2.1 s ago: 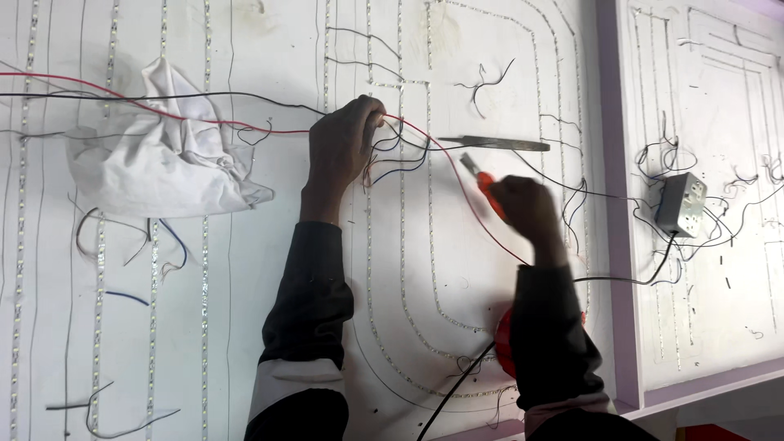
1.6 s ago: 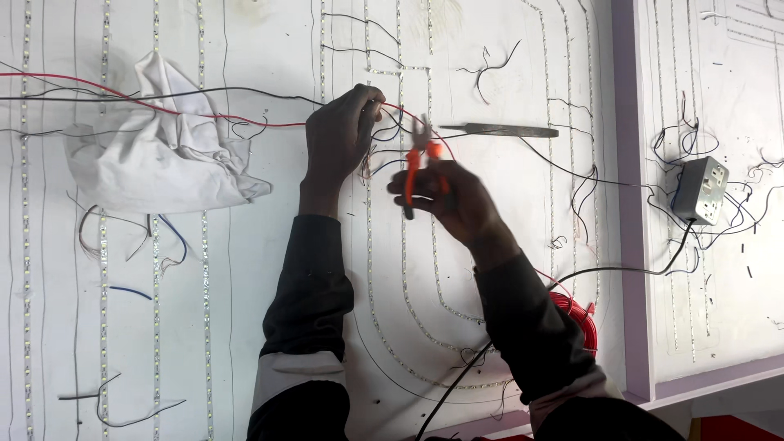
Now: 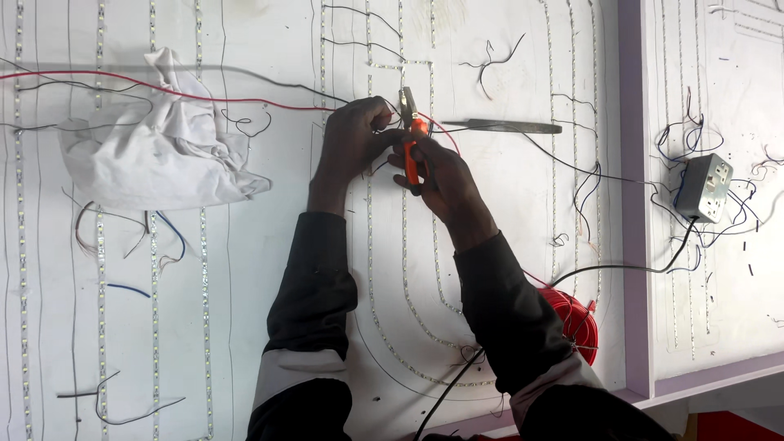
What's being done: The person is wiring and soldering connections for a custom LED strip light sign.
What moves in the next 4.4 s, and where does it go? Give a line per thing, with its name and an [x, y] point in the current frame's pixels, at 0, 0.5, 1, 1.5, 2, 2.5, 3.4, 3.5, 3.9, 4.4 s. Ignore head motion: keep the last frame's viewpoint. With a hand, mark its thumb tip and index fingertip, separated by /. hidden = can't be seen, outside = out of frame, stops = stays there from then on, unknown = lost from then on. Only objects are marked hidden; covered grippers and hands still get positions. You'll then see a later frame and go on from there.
orange-handled pliers: [414, 132] [407, 205] stops
long black wire: [306, 88] [300, 88] [290, 80] stops
left hand: [407, 136]/[383, 131] [374, 96]/[381, 106] [369, 103]/[386, 100] [374, 109]/[386, 107] [400, 125]/[397, 107] [402, 110]/[391, 112] [396, 114]/[391, 113] [398, 113]/[390, 117] [393, 110]/[387, 113] [390, 109]/[389, 113]
right hand: [417, 131]/[404, 146] [429, 163]/[418, 168] [394, 123]/[394, 122] [403, 116]/[402, 134] [399, 117]/[394, 119] [398, 107]/[395, 105] [409, 109]/[404, 107] [404, 110]/[406, 117] [413, 110]/[408, 110] [431, 97]/[422, 98]

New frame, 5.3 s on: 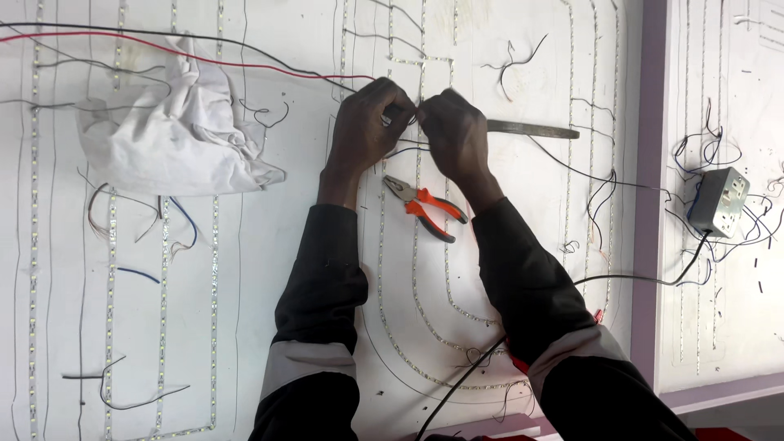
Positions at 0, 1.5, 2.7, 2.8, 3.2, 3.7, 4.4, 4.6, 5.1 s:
right hand: [422, 110]/[433, 130] [417, 110]/[420, 115] [423, 108]/[417, 109] [431, 102]/[419, 119] [429, 108]/[422, 108] [422, 110]/[423, 104] [428, 106]/[431, 102] [429, 107]/[422, 108] [428, 107]/[426, 100]

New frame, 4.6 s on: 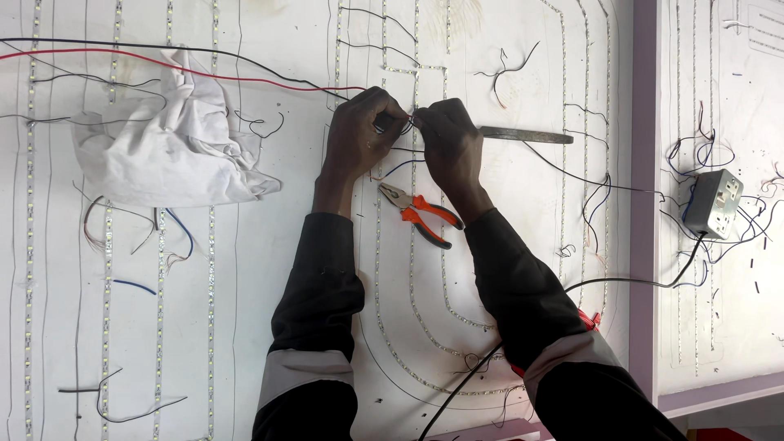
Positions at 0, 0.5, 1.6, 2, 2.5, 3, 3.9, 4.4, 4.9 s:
right hand: [422, 115]/[415, 116] [420, 114]/[419, 108] [415, 120]/[416, 128] [419, 119]/[423, 109] [424, 124]/[416, 129] [416, 117]/[415, 116] [424, 111]/[419, 129] [454, 132]/[447, 125] [490, 148]/[484, 147]

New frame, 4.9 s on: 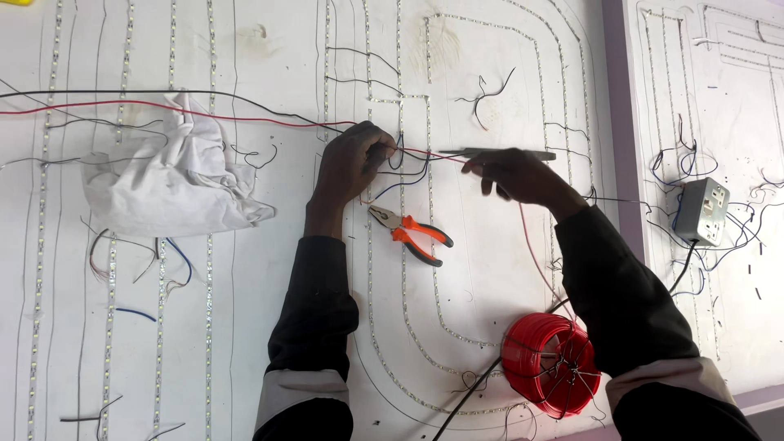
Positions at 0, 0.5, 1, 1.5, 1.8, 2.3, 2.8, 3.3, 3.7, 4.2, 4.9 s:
red wire spool: [550, 363] [550, 363] [550, 363] [550, 363] [547, 364] [548, 362] [550, 346] [554, 286] [568, 275] stops
long red wire: [407, 151] [402, 148] [402, 150] [402, 147] [399, 149] [400, 149] [399, 147] [388, 118] [391, 123] [405, 127] [382, 124]
short blue and black wire pair: [403, 179] [403, 179] [403, 179] [403, 179] [403, 179] [403, 179] [403, 179] [403, 179] [403, 179] [435, 157] [448, 160]
left hand: [387, 148]/[391, 148] [378, 138]/[392, 139] [377, 142]/[390, 144] [385, 144]/[387, 143] [385, 144]/[384, 146] [386, 145]/[385, 146] [387, 146]/[384, 148] [372, 132]/[378, 119] [378, 124]/[382, 118] [385, 135]/[394, 128] [366, 137]/[369, 121]
right hand: [474, 169]/[469, 167] [503, 280]/[481, 275] [544, 210]/[538, 205] [541, 261]/[543, 252] [553, 296]/[545, 310] [548, 341]/[542, 311] [581, 328]/[564, 297] [565, 247]/[579, 221] [443, 226]/[439, 205] [440, 170]/[437, 165] [451, 163]/[448, 163]

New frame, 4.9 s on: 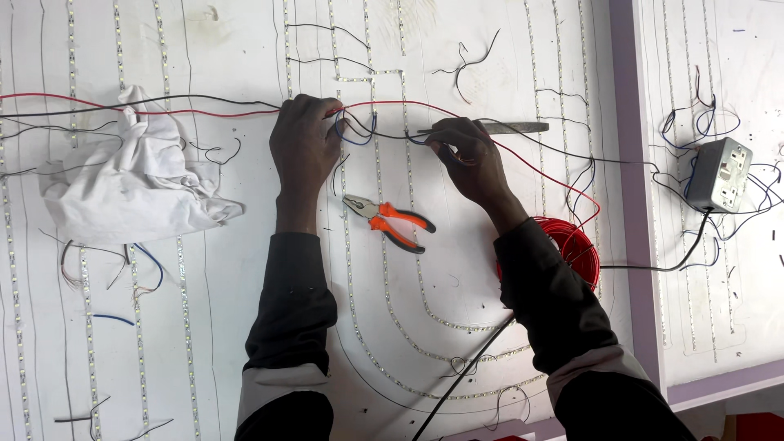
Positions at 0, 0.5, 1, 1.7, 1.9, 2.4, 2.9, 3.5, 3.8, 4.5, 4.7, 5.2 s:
orange-handled pliers: [382, 218] [382, 218] [382, 218] [382, 218] [382, 218] [382, 218] [382, 218] [382, 218] [382, 218] [469, 190] [449, 160] [441, 138]
long red wire: [353, 105] [363, 103] [369, 112] [372, 105] [374, 106] [405, 106] [428, 108] [439, 102] [437, 104] [440, 107] [440, 108] [429, 111]
long black wire: [267, 104] [271, 93] [276, 91] [282, 88] [283, 95] [292, 103] [306, 108] stops
short blue and black wire pair: [425, 141] [426, 142] [407, 178] stops
left hand: [338, 121]/[338, 104] [336, 117]/[350, 100] [349, 117]/[355, 115] [345, 119]/[356, 110] [340, 123]/[362, 101] [386, 128]/[394, 107] [404, 114]/[415, 108] [418, 110]/[432, 101] [422, 104]/[431, 95] [427, 109]/[425, 107] [425, 111]/[424, 111] [421, 115]/[428, 97]
right hand: [430, 143]/[427, 143] [432, 146]/[431, 133] [460, 128]/[456, 103] [457, 108]/[457, 97] [457, 111]/[458, 104] [460, 105]/[459, 97] [454, 109]/[456, 107] [443, 118]/[451, 92] [386, 233]/[406, 237] [468, 203]/[452, 192] [448, 174]/[437, 177] [438, 149]/[428, 157]

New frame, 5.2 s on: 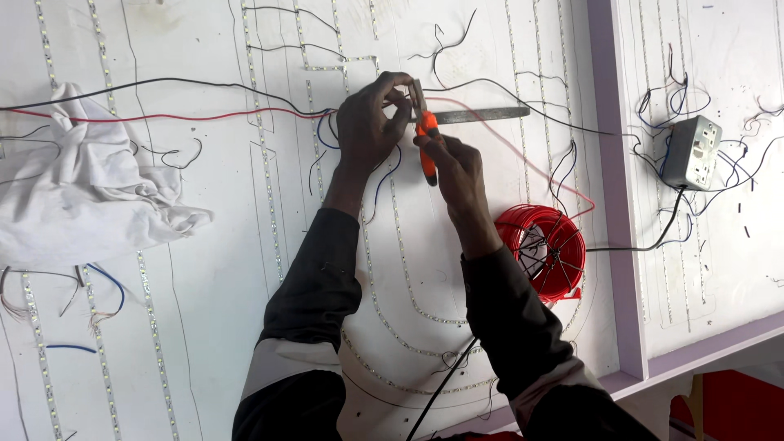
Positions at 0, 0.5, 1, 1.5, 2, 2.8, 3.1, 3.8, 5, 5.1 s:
orange-handled pliers: [425, 125] [425, 112] [426, 111] [430, 120] [438, 171] stops
left hand: [402, 101]/[409, 81] [384, 91]/[400, 70] [411, 110]/[406, 101] [429, 122]/[402, 124] [399, 94]/[412, 93] [405, 103]/[414, 97] [421, 116]/[410, 100] [408, 107]/[407, 105] [404, 108]/[402, 112] [401, 108]/[399, 113]
right hand: [423, 137]/[412, 146] [423, 125]/[416, 147] [421, 124]/[425, 148] [440, 121]/[439, 155] [438, 176]/[449, 165] [432, 100]/[426, 96] [413, 92]/[413, 88] [427, 79]/[430, 87] [449, 119]/[419, 101] [431, 99]/[417, 95]

